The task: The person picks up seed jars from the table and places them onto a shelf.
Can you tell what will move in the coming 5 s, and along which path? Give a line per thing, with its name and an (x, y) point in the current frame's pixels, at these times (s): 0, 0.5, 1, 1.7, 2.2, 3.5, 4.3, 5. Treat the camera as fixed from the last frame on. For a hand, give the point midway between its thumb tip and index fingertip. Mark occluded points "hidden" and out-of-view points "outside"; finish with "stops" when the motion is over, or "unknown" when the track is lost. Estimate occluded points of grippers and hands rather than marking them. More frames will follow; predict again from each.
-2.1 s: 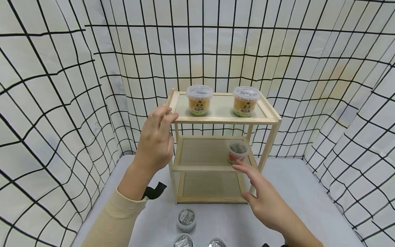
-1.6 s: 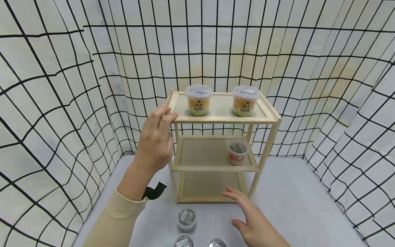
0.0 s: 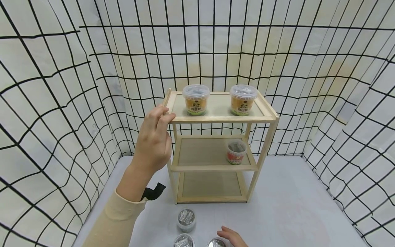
clear seed jar with red label: (217, 244) (218, 244) (218, 244) (218, 243) (220, 238) (228, 204) (233, 186) (230, 177)
right hand: (209, 240) (207, 242) (206, 245) (207, 243) (213, 235) (221, 201) (225, 183) (223, 173)

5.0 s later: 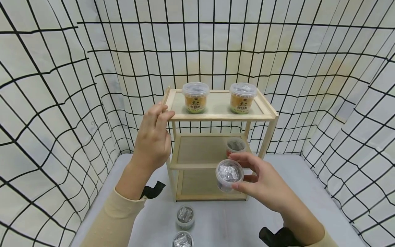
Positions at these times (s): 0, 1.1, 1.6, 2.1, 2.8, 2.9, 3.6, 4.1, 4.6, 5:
clear seed jar with red label: (229, 176) (214, 161) (207, 159) (201, 157) (198, 153) (198, 151) (194, 150) stops
right hand: (222, 171) (209, 156) (201, 153) (195, 151) (190, 146) stops

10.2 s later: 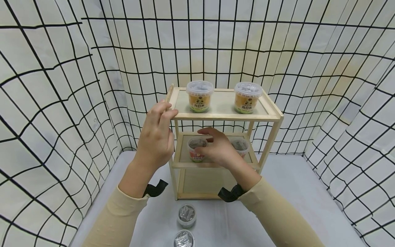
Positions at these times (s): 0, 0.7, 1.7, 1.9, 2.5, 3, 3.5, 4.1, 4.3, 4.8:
right hand: (188, 140) (194, 141) (219, 141) (225, 140) (227, 141) (227, 141) (226, 141) (229, 139) (230, 140) (233, 144)

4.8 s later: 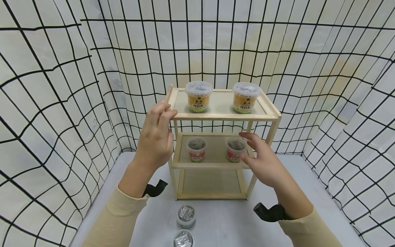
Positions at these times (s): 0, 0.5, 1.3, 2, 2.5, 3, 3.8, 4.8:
right hand: (232, 144) (232, 154) (237, 168) (260, 155) (267, 134) (263, 127) (261, 119) (261, 120)

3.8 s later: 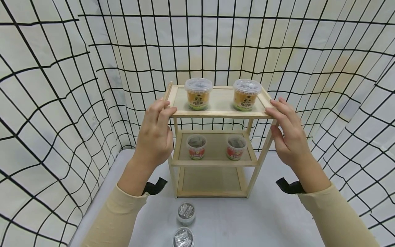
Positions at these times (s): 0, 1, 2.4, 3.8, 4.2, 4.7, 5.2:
left hand: (162, 117) (162, 118) (152, 122) (145, 154) (151, 166) (156, 183) (170, 196)

